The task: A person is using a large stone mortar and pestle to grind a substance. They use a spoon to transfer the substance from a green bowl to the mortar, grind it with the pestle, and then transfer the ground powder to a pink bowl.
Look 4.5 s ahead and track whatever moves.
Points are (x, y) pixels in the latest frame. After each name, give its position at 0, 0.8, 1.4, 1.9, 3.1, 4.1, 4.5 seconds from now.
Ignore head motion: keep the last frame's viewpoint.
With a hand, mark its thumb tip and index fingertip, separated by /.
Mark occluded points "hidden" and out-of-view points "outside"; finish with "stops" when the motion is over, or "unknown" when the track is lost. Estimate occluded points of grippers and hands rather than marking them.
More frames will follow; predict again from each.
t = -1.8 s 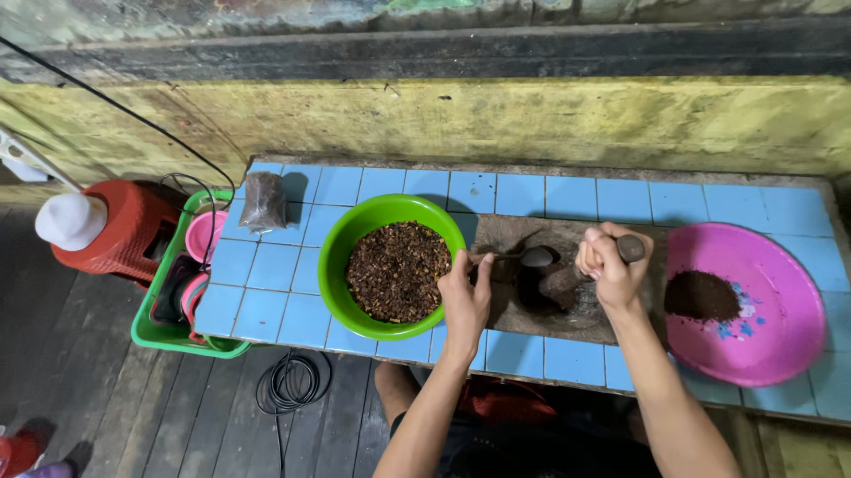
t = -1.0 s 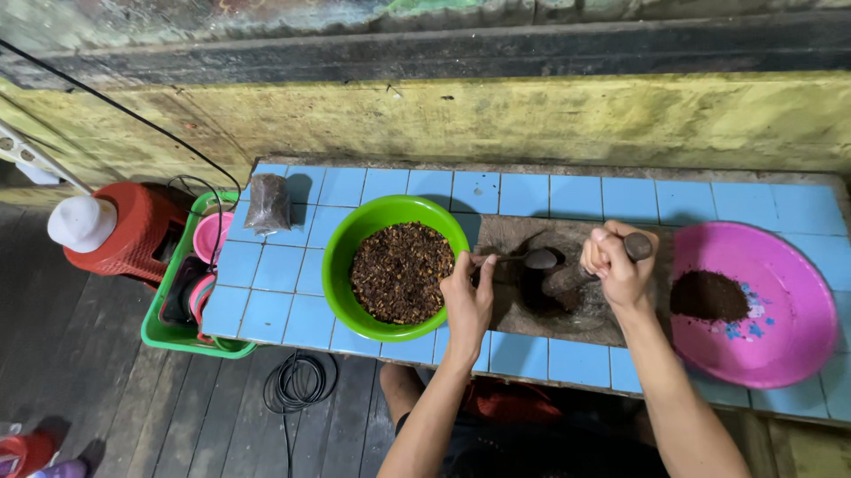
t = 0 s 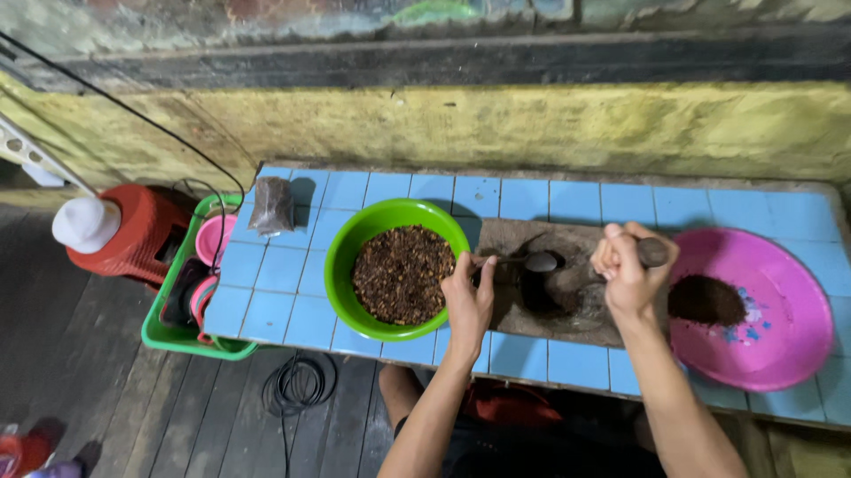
dark pestle: (598, 270) (590, 274) (601, 278) (597, 267) (597, 268) (579, 271) (584, 271)
right hand: (611, 226)/(612, 265) (588, 235)/(595, 273) (604, 240)/(609, 277) (604, 226)/(612, 266) (609, 229)/(617, 268) (573, 235)/(584, 273) (584, 228)/(594, 266)

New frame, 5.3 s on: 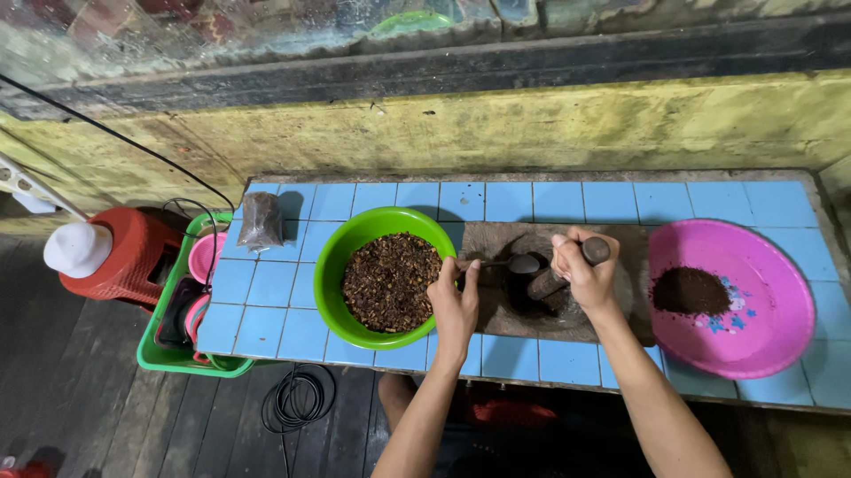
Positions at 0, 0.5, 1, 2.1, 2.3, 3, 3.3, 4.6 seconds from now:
right hand: (554, 234)/(565, 271) (566, 241)/(576, 278) (572, 225)/(586, 268) (563, 242)/(570, 251) (572, 254)/(562, 226) (536, 241)/(537, 246) (559, 256)/(554, 254) (549, 237)/(561, 274)

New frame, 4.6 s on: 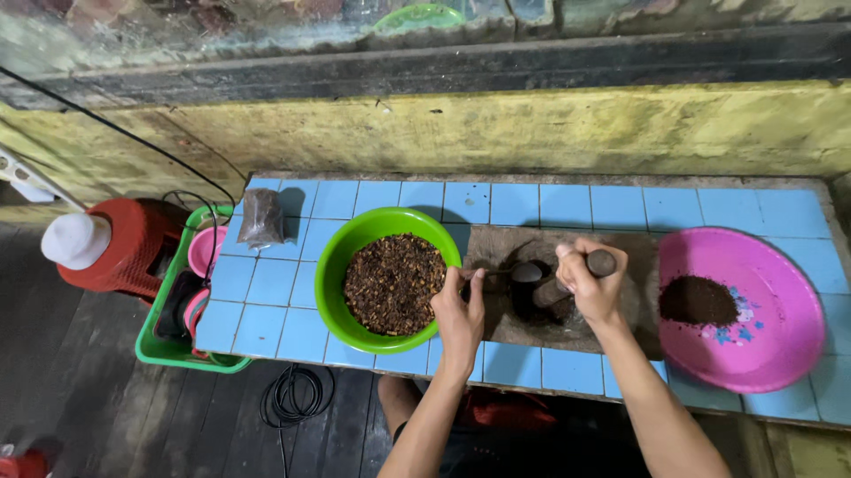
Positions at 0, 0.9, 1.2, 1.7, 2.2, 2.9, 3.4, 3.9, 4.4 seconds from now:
dark pestle: (568, 283) (573, 280) (567, 283) (581, 285) (565, 287) (572, 284) (588, 279) (570, 280) (573, 278)
right hand: (557, 245)/(569, 284) (573, 243)/(584, 281) (558, 247)/(569, 284) (574, 249)/(586, 293) (553, 258)/(569, 295) (564, 252)/(577, 288) (584, 239)/(595, 283) (568, 238)/(578, 276) (575, 238)/(584, 274)

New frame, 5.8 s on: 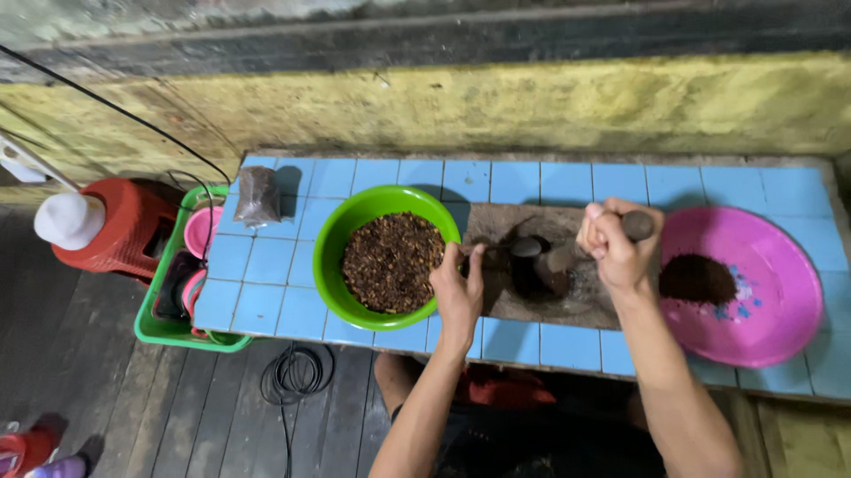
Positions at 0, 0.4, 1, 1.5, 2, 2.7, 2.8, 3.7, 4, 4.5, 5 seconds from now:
dark pestle: (589, 247) (578, 249) (593, 249) (587, 254) (582, 250) (594, 260) (605, 258) (594, 260) (614, 264) (588, 257) (595, 262)
right hand: (587, 207)/(600, 245) (575, 207)/(587, 245) (602, 202)/(613, 240) (589, 216)/(596, 250) (584, 219)/(594, 252) (613, 224)/(618, 259) (627, 221)/(630, 257) (628, 228)/(623, 258) (646, 222)/(643, 260) (597, 219)/(602, 257) (620, 232)/(622, 266)

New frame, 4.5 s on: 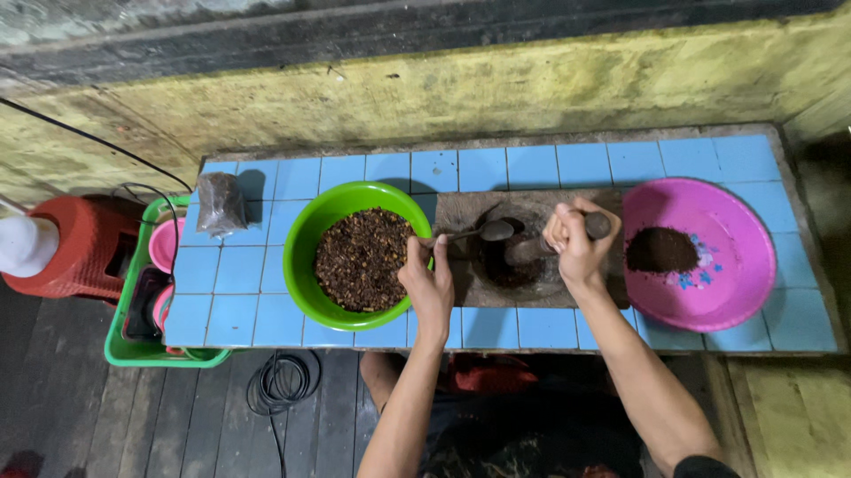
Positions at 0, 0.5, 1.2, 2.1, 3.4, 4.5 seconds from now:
dark pestle: (552, 242) (560, 245) (623, 257) stops
metal spoon: (471, 234) (471, 234) (488, 245) (497, 243) (510, 271) (494, 267)
left hand: (437, 240)/(436, 251) (436, 239)/(437, 250) (448, 256)/(444, 276) (491, 236)/(481, 244) (510, 277)/(505, 276) (489, 263)/(478, 268)
right hand: (557, 203)/(565, 241) (581, 214)/(585, 247) (748, 247)/(727, 271) stops

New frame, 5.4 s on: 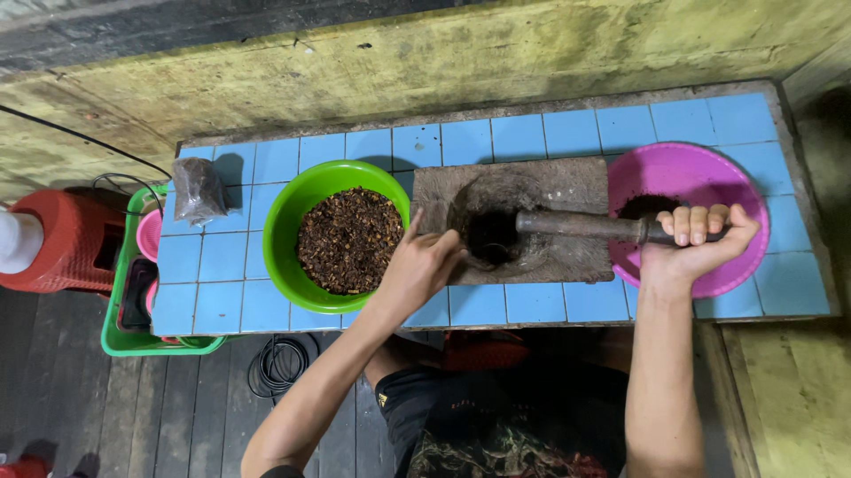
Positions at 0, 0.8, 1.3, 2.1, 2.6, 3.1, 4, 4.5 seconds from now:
metal spoon: (467, 254) (467, 251) (474, 254) (474, 235) (481, 242) (475, 257) (461, 233) (468, 234)
left hand: (463, 252)/(449, 257) (462, 246)/(454, 252) (465, 243)/(463, 253) (466, 237)/(462, 238) (478, 240)/(473, 248) (470, 251)/(459, 261) (452, 230)/(438, 233) (459, 233)/(448, 235)

